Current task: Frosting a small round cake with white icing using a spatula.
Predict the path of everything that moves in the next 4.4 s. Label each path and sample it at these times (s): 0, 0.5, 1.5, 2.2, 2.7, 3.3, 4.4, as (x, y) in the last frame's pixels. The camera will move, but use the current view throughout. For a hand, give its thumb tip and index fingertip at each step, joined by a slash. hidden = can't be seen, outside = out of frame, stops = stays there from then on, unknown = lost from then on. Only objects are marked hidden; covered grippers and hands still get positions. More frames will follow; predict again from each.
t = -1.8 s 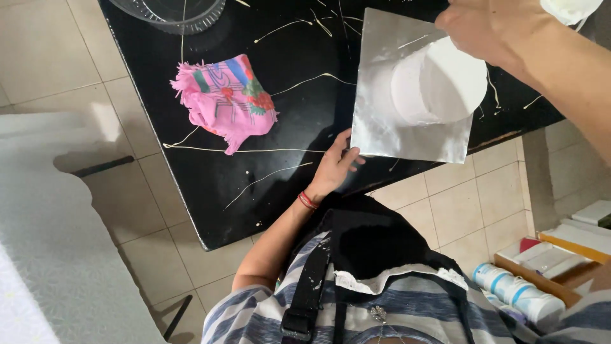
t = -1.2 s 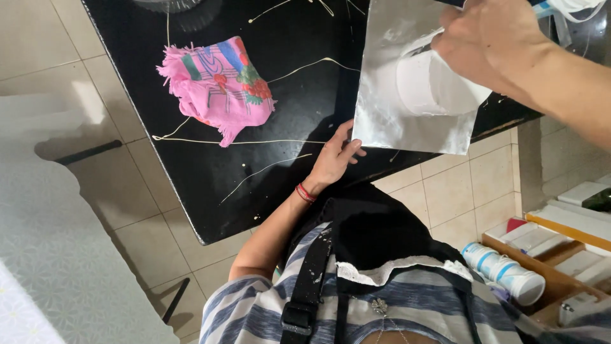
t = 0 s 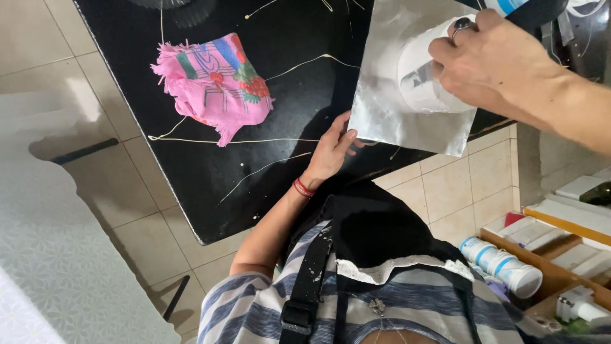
white frosted cake on square silver board: (422, 75) (430, 76) (422, 82) (426, 81) (429, 76) (430, 81) (423, 88)
metal icing spatula with black handle: (432, 70) (439, 32) (424, 56) (437, 32) (429, 70) (445, 38) (431, 58)
left hand: (354, 133)/(354, 112) (353, 124)/(354, 105) (346, 81)/(335, 55) (359, 119)/(352, 99) (370, 136)/(372, 124) (361, 129)/(363, 114) (346, 98)/(342, 77)
right hand: (467, 66)/(461, 61) (465, 33)/(472, 35) (462, 62)/(456, 54) (483, 31)/(475, 26) (462, 80)/(460, 72) (490, 35)/(473, 30) (467, 62)/(463, 55)

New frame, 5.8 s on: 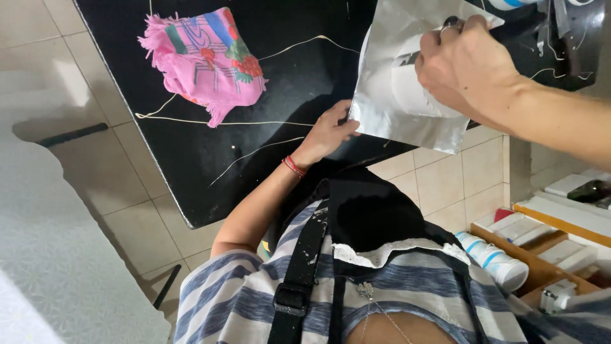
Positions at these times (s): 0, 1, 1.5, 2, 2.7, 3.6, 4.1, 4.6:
metal icing spatula with black handle: (414, 59) (419, 41) (423, 54) (419, 60) (419, 35) (421, 19) (406, 57) (406, 69)
left hand: (358, 124)/(360, 106) (340, 89)/(342, 65) (339, 87)/(341, 64) (340, 86)/(342, 64) (339, 72)/(340, 51) (357, 113)/(350, 97) (355, 138)/(360, 130) (344, 124)/(347, 114)
right hand: (447, 69)/(445, 59) (458, 44)/(457, 41) (460, 57)/(457, 49) (452, 68)/(449, 60) (462, 40)/(458, 35) (466, 16)/(468, 12) (436, 69)/(439, 61) (449, 74)/(441, 61)

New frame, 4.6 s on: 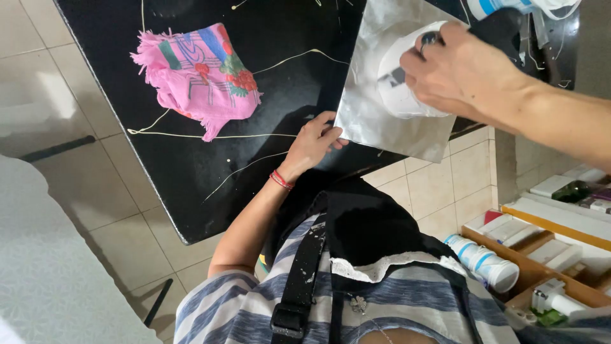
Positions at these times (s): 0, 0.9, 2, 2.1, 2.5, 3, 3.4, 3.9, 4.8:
white frosted cake on square silver board: (403, 78) (404, 70) (418, 65) (417, 65) (408, 70) (408, 73) (409, 70) (408, 73) (402, 76)
metal icing spatula with black handle: (401, 75) (415, 82) outside outside (411, 44) (414, 78) (415, 48) (409, 64) (407, 64)
left hand: (339, 129)/(342, 119) (322, 81)/(324, 69) (325, 73)/(325, 61) (325, 74)/(325, 61) (324, 75)/(323, 61) (322, 75)/(323, 61) (321, 70)/(321, 55) (324, 80)/(321, 66) (325, 90)/(322, 75)
right hand: (444, 81)/(436, 68) (451, 90)/(450, 81) outside outside (448, 41)/(442, 39) (456, 84)/(447, 71) (446, 54)/(448, 50) (449, 74)/(445, 61) (442, 59)/(440, 58)

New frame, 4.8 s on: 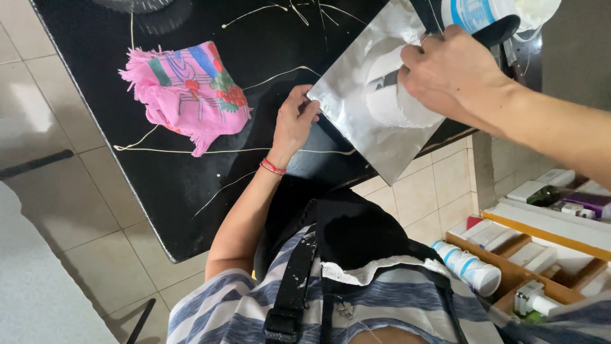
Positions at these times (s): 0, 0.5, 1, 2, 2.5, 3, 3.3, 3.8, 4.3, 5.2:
white frosted cake on square silver board: (391, 90) (395, 90) (398, 93) (397, 105) (406, 89) (398, 99) (402, 88) (398, 96) stops
metal icing spatula with black handle: (395, 78) (431, 26) (399, 60) (404, 55) (429, 29) (399, 74) (423, 35) (397, 91) (417, 45) (404, 56)
left hand: (317, 103)/(313, 89) (315, 102)/(313, 88) (317, 86)/(311, 65) (321, 111)/(309, 87) (354, 162)/(352, 149) (356, 164)/(353, 146) (353, 169)/(351, 151) (348, 159)/(344, 146) (344, 157)/(342, 142) (336, 141)/(335, 122)
right hand: (428, 73)/(426, 73) (453, 22)/(452, 24) (434, 59)/(425, 55) (435, 51)/(433, 51) (461, 28)/(459, 25) (424, 75)/(421, 75) (442, 46)/(441, 45) (438, 90)/(437, 85) (443, 47)/(436, 43) (443, 56)/(437, 51)

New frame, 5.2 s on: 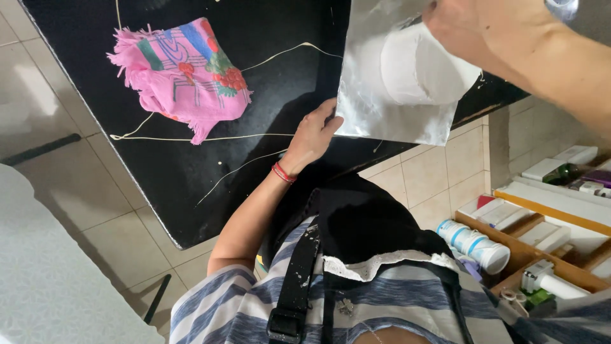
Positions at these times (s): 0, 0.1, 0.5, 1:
metal icing spatula with black handle: (418, 20) (409, 38) (413, 100) (413, 29)
left hand: (340, 119)/(339, 98) (338, 114)/(338, 93) (330, 89)/(329, 68) (327, 87)/(323, 56)
right hand: (464, 20)/(457, 14) (456, 38)/(447, 30) (454, 98)/(450, 86) (453, 33)/(447, 29)

